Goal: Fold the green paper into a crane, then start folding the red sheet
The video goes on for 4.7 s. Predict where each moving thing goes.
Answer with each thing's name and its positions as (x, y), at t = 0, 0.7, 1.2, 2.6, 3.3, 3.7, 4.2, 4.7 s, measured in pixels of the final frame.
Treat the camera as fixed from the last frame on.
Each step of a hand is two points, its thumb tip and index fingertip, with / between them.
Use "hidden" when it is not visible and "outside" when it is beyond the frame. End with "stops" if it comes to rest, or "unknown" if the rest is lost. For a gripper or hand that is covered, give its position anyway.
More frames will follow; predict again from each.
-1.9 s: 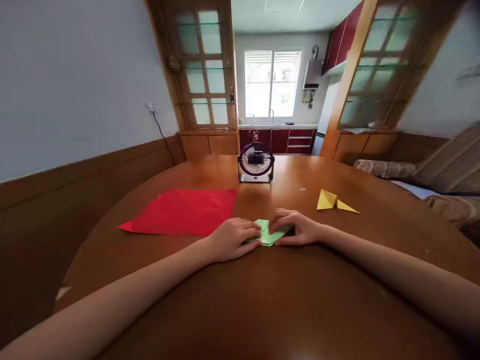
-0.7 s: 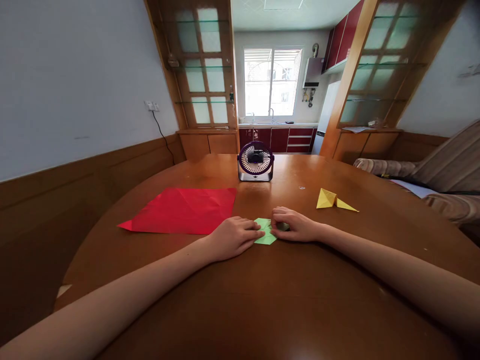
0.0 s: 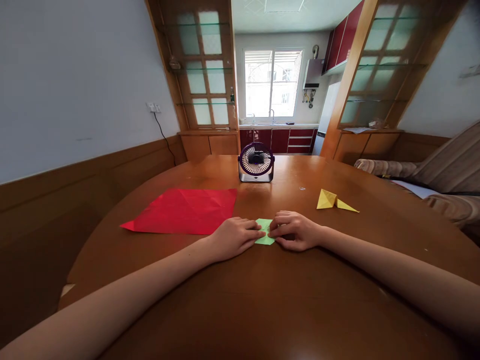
green origami paper: (265, 231) (267, 231) (268, 231) (263, 218) (261, 224) stops
left hand: (258, 239)/(265, 237) (254, 242)/(265, 239) (254, 241)/(264, 239) (252, 211)/(252, 217) (247, 217)/(241, 224) (253, 228)/(258, 228) (256, 233)/(261, 230) (256, 237)/(260, 234)
right hand: (279, 240)/(270, 243) (281, 232)/(297, 237) (283, 232)/(278, 227) (279, 208)/(281, 216) (274, 217)/(275, 216) (274, 218)/(270, 218) (272, 232)/(264, 232) (273, 238)/(267, 233)

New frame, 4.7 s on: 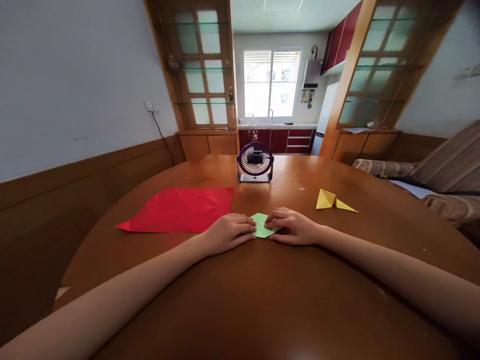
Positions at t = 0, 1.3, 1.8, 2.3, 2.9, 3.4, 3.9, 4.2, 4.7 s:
left hand: (254, 237)/(259, 235) (254, 235)/(262, 231) (254, 240)/(265, 233) (249, 238)/(256, 238) (243, 235)/(240, 242) (257, 247)/(267, 236) (263, 251)/(270, 233) (265, 250)/(272, 233) (257, 233)/(263, 233)
right hand: (271, 238)/(266, 233) (270, 225)/(273, 228) (272, 230)/(269, 230) (272, 235)/(277, 240) (276, 227)/(291, 235) (276, 227)/(289, 235) (275, 228)/(288, 235) (275, 228)/(287, 235) (276, 226)/(292, 233)

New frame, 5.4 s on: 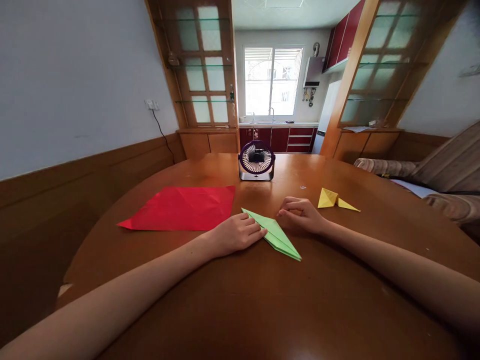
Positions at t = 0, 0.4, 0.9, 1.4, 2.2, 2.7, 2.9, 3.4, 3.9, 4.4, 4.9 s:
green origami paper: (272, 233) (265, 235) (262, 235) (261, 233) (266, 226) stops
right hand: (281, 212)/(278, 220) (275, 228)/(261, 220) (276, 231)/(268, 228) (274, 235)/(264, 229) (275, 233)/(274, 234) (271, 227)/(274, 230) (271, 227)/(273, 229) (271, 227)/(274, 228) (272, 227)/(275, 228) (276, 238)/(273, 240) (277, 235)/(281, 240)

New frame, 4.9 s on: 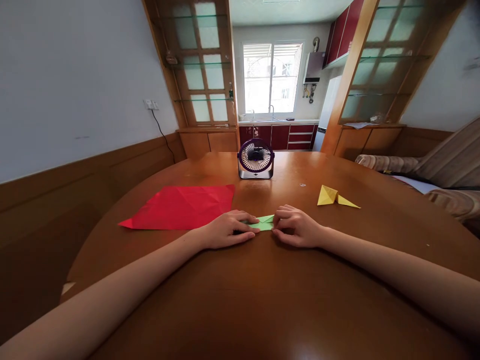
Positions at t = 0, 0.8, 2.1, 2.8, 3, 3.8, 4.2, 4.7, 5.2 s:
left hand: (251, 237)/(262, 234) (251, 228)/(252, 237) (260, 223)/(261, 227) (257, 221)/(261, 218) (259, 223)/(262, 221) (260, 223)/(260, 220) (261, 226)/(259, 225) (262, 224)/(258, 226) (262, 225)/(262, 228)
right hand: (275, 232)/(279, 238) (277, 225)/(293, 234) (273, 228)/(265, 227) (271, 218)/(267, 221) (271, 219)/(269, 222) (271, 221)/(267, 219) (270, 225)/(271, 225) (269, 225)/(272, 228) (270, 223)/(273, 229)

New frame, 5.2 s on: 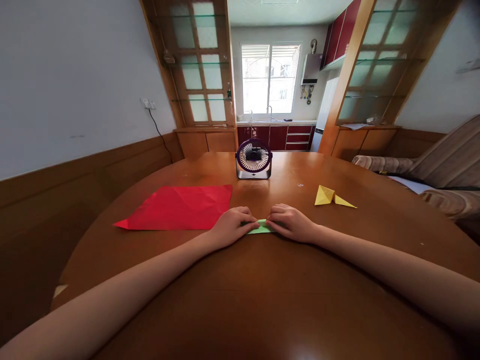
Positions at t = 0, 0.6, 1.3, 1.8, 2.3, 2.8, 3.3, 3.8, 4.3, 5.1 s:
green origami paper: (261, 227) (260, 227) (256, 227) (255, 227) (256, 215) (256, 211) (255, 211) (255, 210) (255, 210) (261, 227)
left hand: (259, 225)/(260, 227) (258, 225)/(260, 227) (244, 228)/(243, 228) (235, 230)/(233, 229) (240, 213)/(235, 216) (238, 209)/(235, 209) (236, 206)/(234, 206) (234, 206)/(228, 207) (233, 204)/(230, 204) (258, 228)/(260, 221)
right hand: (267, 223)/(271, 229) (269, 224)/(267, 227) (268, 225)/(268, 228) (271, 228)/(270, 228) (273, 217)/(272, 219) (273, 214)/(272, 217) (274, 214)/(273, 217) (274, 214)/(274, 217) (274, 214)/(274, 217) (272, 227)/(269, 227)

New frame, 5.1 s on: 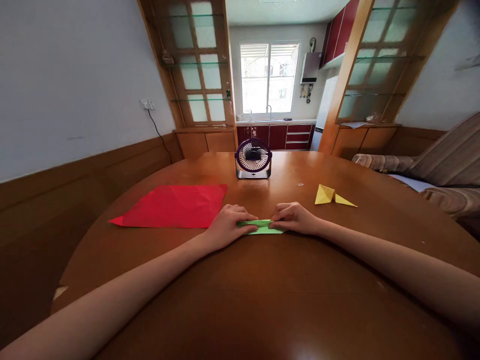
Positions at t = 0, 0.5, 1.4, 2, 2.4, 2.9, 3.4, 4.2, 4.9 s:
green origami paper: (261, 227) (261, 223) (251, 212) (259, 220) (257, 219) (259, 225) (255, 223) (260, 219) (264, 234)
left hand: (258, 228)/(259, 221) (256, 220)/(257, 223) (253, 208)/(251, 202) (263, 219)/(262, 209) (260, 216)/(257, 210) (263, 221)/(259, 214) (260, 218)/(254, 210) (249, 206)/(233, 191) (256, 225)/(260, 213)
right hand: (272, 227)/(269, 227) (271, 221)/(269, 221) (270, 208)/(266, 198) (265, 215)/(267, 205) (268, 215)/(267, 214) (264, 221)/(261, 221) (264, 216)/(266, 213) (264, 216)/(264, 214) (266, 229)/(261, 231)

